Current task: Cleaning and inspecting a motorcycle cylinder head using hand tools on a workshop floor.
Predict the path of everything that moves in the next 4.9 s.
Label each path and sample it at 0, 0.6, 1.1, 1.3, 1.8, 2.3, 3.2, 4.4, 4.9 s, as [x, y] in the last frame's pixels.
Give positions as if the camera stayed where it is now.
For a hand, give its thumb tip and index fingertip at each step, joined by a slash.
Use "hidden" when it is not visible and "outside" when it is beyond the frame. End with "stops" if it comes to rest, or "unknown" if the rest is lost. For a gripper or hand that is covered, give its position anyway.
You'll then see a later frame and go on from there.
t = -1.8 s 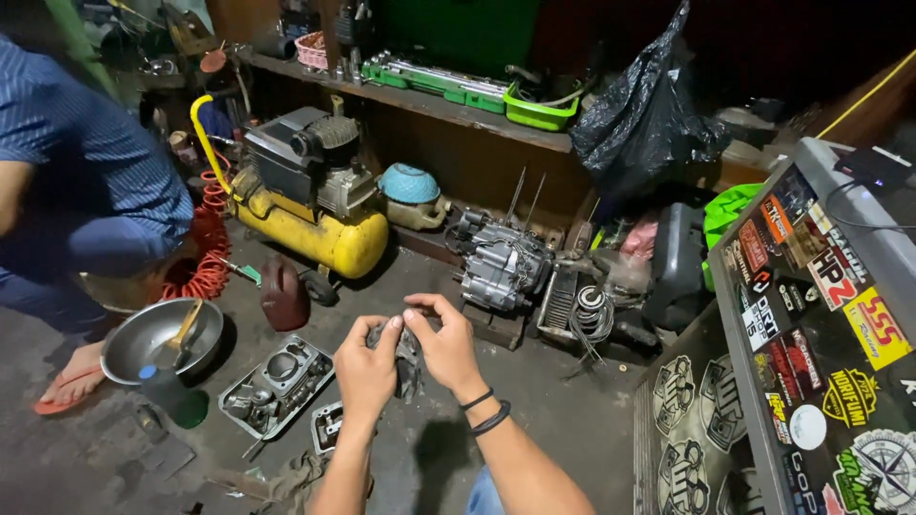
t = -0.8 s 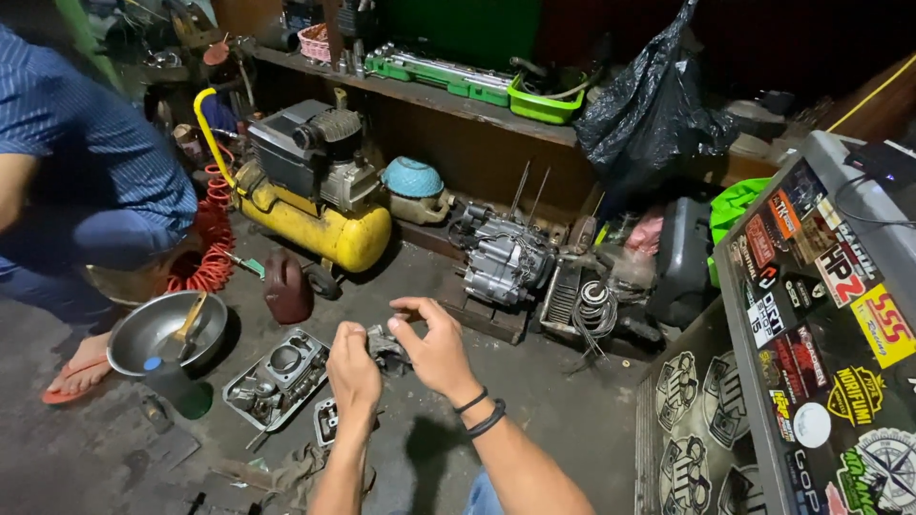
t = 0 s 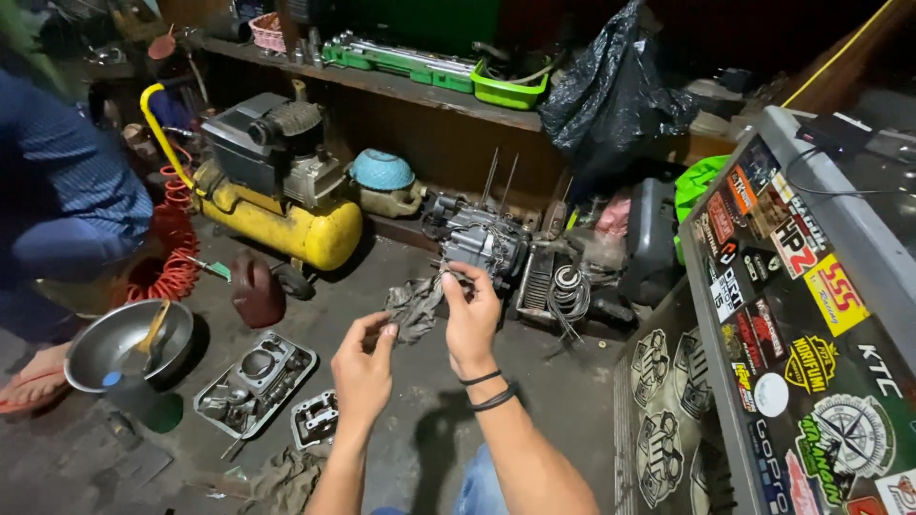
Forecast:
small dirty grey rag: [415, 306] [357, 340] [264, 378] [277, 369] [302, 364] [236, 421] outside hidden hidden
left hand: [391, 330]/[387, 318] [340, 351]/[341, 349] [271, 387]/[263, 375] [284, 398]/[267, 373] [314, 416]/[300, 409] outside outside outside outside
right hand: [445, 280]/[446, 268] [374, 315]/[371, 306] [289, 370]/[277, 357] [295, 363]/[283, 352] [325, 347]/[318, 331] [246, 410]/[223, 403] outside outside outside/[224, 514]

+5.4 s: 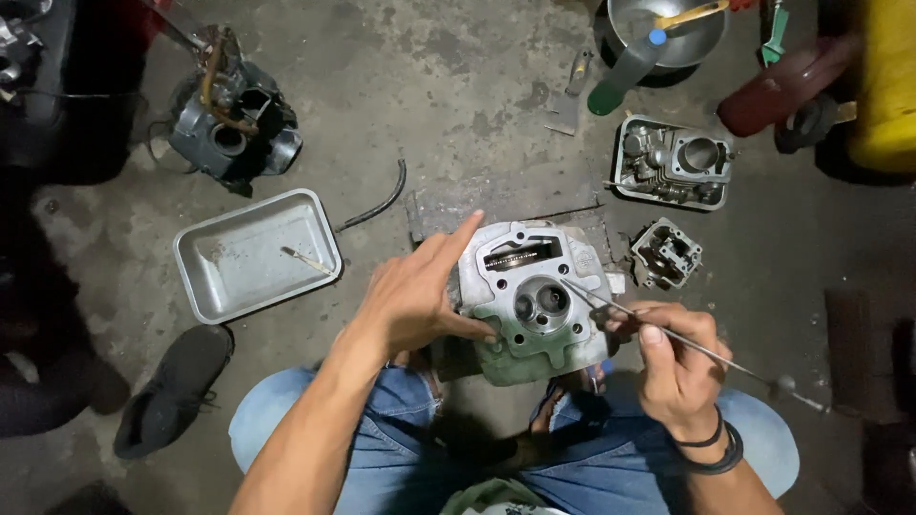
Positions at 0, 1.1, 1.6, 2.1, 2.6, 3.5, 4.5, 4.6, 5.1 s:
silver cylinder head: [534, 302] [562, 302] [561, 303] [563, 306] [562, 305] [562, 305] [558, 304] [558, 304] [570, 298]
metal T-handle tool: [701, 351] [685, 346] [678, 351] [675, 352] [689, 376] [694, 375] [693, 336] [690, 333] [685, 366]
left hand: [490, 341]/[475, 214] [527, 338]/[501, 225] [528, 338]/[500, 226] [527, 342]/[506, 229] [531, 344]/[507, 230] [533, 341]/[507, 229] [533, 338]/[500, 227] [537, 339]/[499, 227] [558, 316]/[504, 217]
right hand: [645, 326]/[650, 318] [630, 316]/[629, 311] [624, 315]/[620, 317] [625, 324]/[619, 319] [631, 327]/[624, 328] [633, 323]/[631, 321] [632, 303]/[628, 300] [630, 303]/[628, 300] [632, 314]/[631, 314]

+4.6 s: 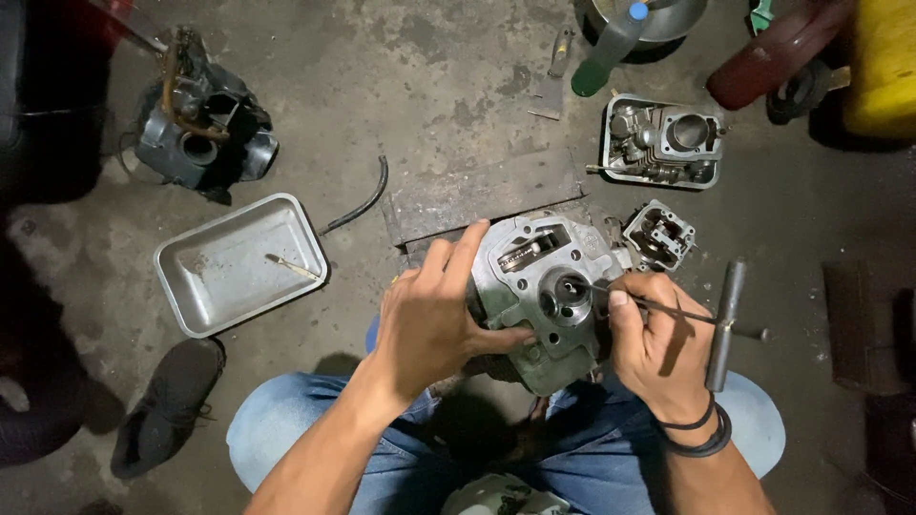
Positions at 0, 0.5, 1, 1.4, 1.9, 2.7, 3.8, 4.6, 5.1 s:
silver cylinder head: [545, 298] [556, 292] [555, 286] [550, 281] [543, 280] stops
metal T-handle tool: [687, 315] [684, 352] [693, 333] [694, 318] [675, 297] [683, 293] [673, 322] [669, 335] [669, 323]
left hand: [527, 334]/[480, 221] [547, 310]/[484, 211] [561, 302]/[496, 198] [533, 288]/[482, 195] [525, 288]/[474, 196] stops
right hand: [621, 291]/[619, 288] [624, 303]/[623, 303] [633, 303]/[631, 295] [628, 295]/[629, 283] [620, 281]/[618, 274] [622, 281]/[619, 269] [610, 298]/[610, 295] [608, 301]/[610, 302] [615, 297]/[610, 290]

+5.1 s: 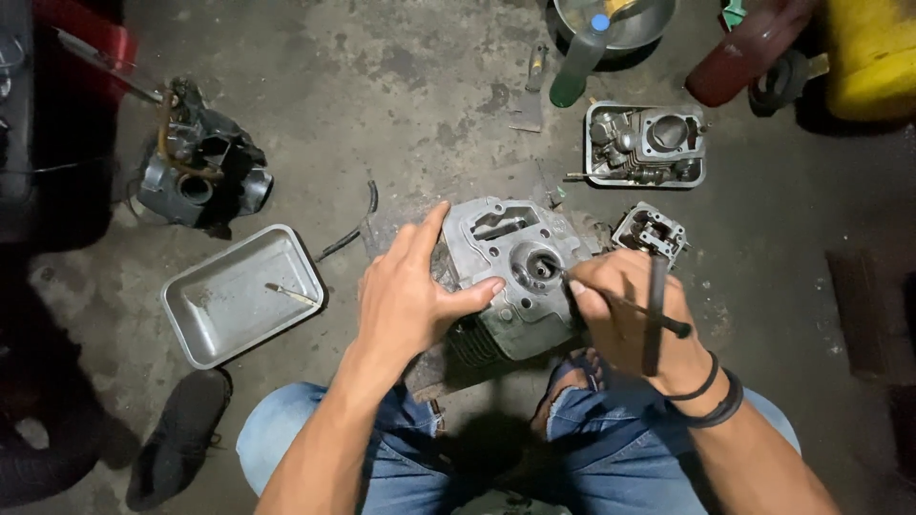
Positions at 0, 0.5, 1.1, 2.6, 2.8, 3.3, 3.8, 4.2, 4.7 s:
silver cylinder head: [512, 279] [511, 279] [512, 277] [509, 278] [509, 279] [507, 280] [506, 290] [500, 293] [499, 294]
metal T-handle tool: [633, 308] [619, 316] [623, 308] [657, 289] [659, 290] [658, 295] [673, 287] [638, 306] [608, 336]
left hand: [498, 290]/[442, 206] [499, 288]/[439, 205] [498, 290]/[444, 205] [487, 291]/[435, 211] [488, 295]/[434, 212] [485, 294]/[434, 214] [479, 304]/[432, 217] [472, 312]/[429, 222] [470, 315]/[426, 224]
right hand: [580, 287]/[575, 281] [569, 294]/[569, 291] [575, 284]/[566, 289] [583, 270]/[573, 271] [588, 271]/[575, 274] [583, 273]/[573, 279] [599, 274]/[586, 275] [560, 293]/[552, 296] [545, 305]/[533, 310]

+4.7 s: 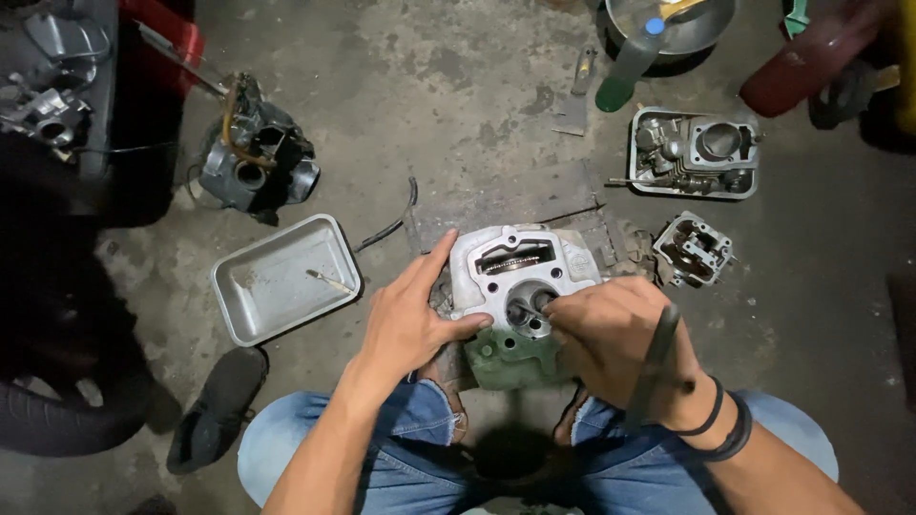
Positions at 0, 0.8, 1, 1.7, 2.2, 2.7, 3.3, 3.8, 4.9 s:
metal T-handle tool: [630, 358] [633, 376] [640, 375] [640, 376] [649, 364] [632, 374] [638, 362] [616, 337] [600, 369]
right hand: [567, 320]/[554, 325] [556, 330]/[542, 333] [560, 329]/[547, 329] [562, 333]/[550, 329] [561, 326]/[552, 319] [553, 333]/[543, 336] [556, 329]/[546, 320] [547, 314]/[543, 316] [541, 328]/[540, 326]

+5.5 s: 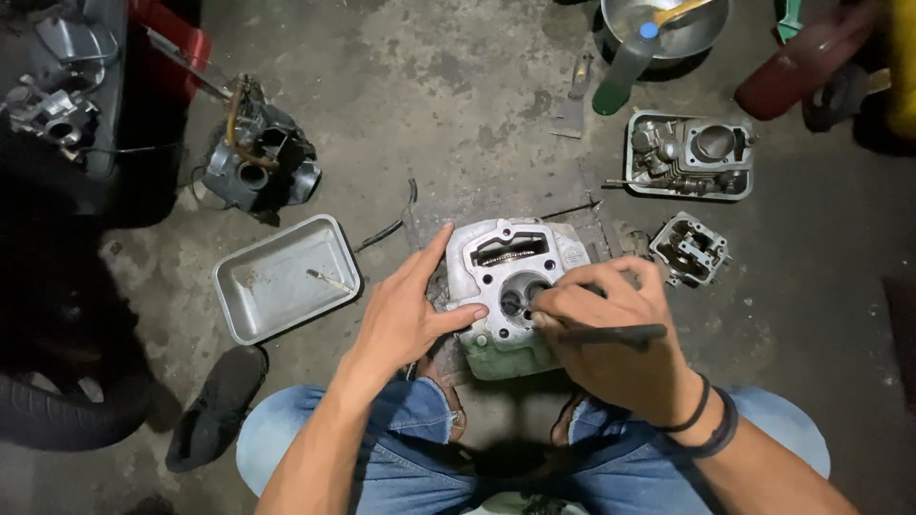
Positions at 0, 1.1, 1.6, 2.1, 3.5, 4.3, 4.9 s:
silver cylinder head: [517, 298] [519, 321] stops
metal T-handle tool: [598, 330] [617, 340] [598, 341] [599, 331] [607, 331] [636, 338] [614, 322]
left hand: [480, 317]/[448, 229] [480, 321]/[473, 252] [478, 316]/[477, 248] stops
right hand: [540, 316]/[534, 311] [549, 335]/[553, 334] [541, 329]/[551, 339] [543, 327]/[546, 332] [542, 329]/[561, 339] [566, 327]/[571, 337] [546, 329]/[550, 329]

